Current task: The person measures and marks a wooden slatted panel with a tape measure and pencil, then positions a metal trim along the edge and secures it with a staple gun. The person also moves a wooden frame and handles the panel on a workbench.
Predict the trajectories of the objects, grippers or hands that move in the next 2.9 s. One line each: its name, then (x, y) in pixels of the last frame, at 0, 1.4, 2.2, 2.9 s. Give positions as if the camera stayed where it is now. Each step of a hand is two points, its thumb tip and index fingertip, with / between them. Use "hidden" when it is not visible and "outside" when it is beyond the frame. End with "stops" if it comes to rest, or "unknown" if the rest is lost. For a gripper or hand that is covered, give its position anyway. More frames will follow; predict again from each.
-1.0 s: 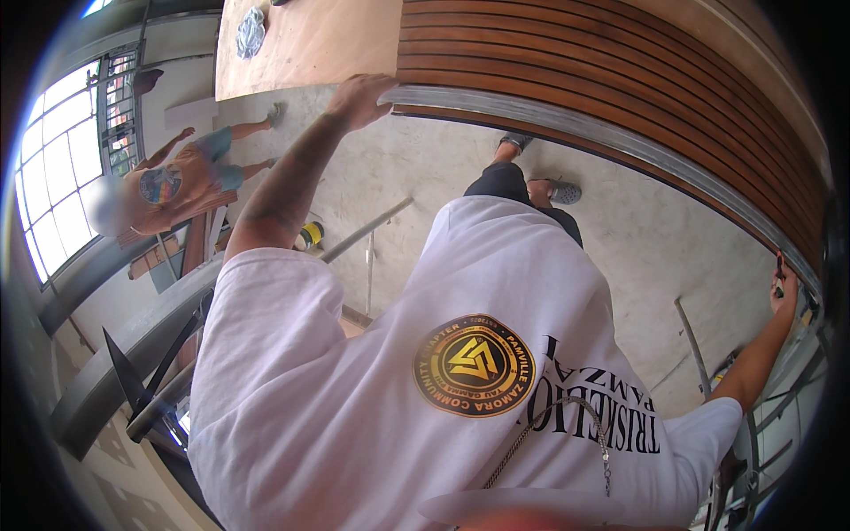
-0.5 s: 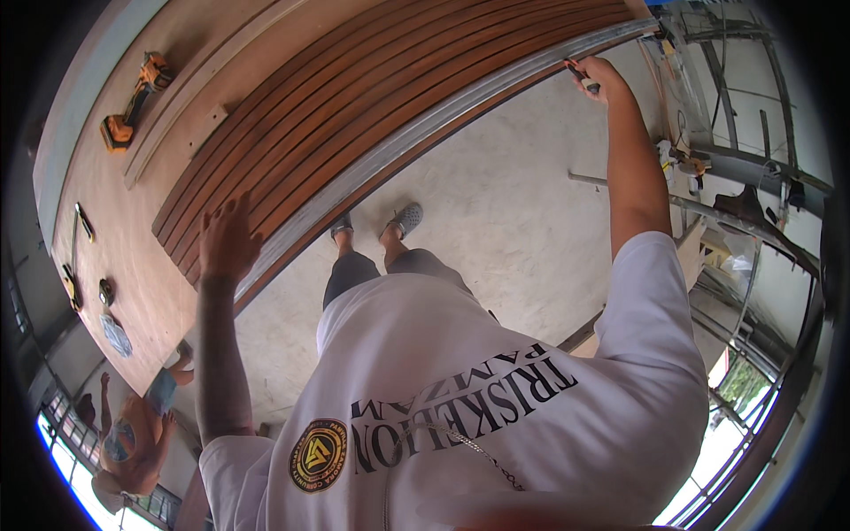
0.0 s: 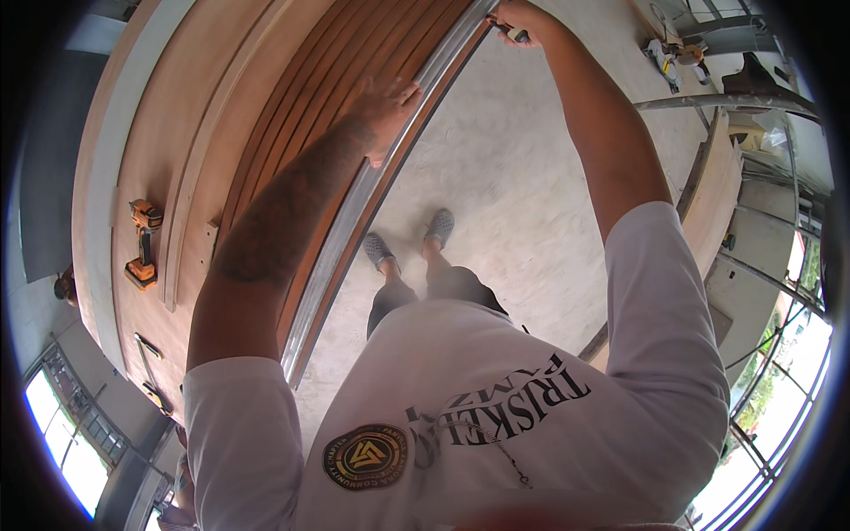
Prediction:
small dark-handled hand tool: (510, 31) (507, 40) (509, 60) (491, 87)
left hand: (372, 164)/(418, 90) (402, 105)/(449, 49) (413, 120)/(451, 74) (410, 129)/(445, 86)
right hand: (495, 20)/(491, 25) (489, 20)/(486, 30) (488, 38)/(488, 47) (467, 63)/(474, 76)

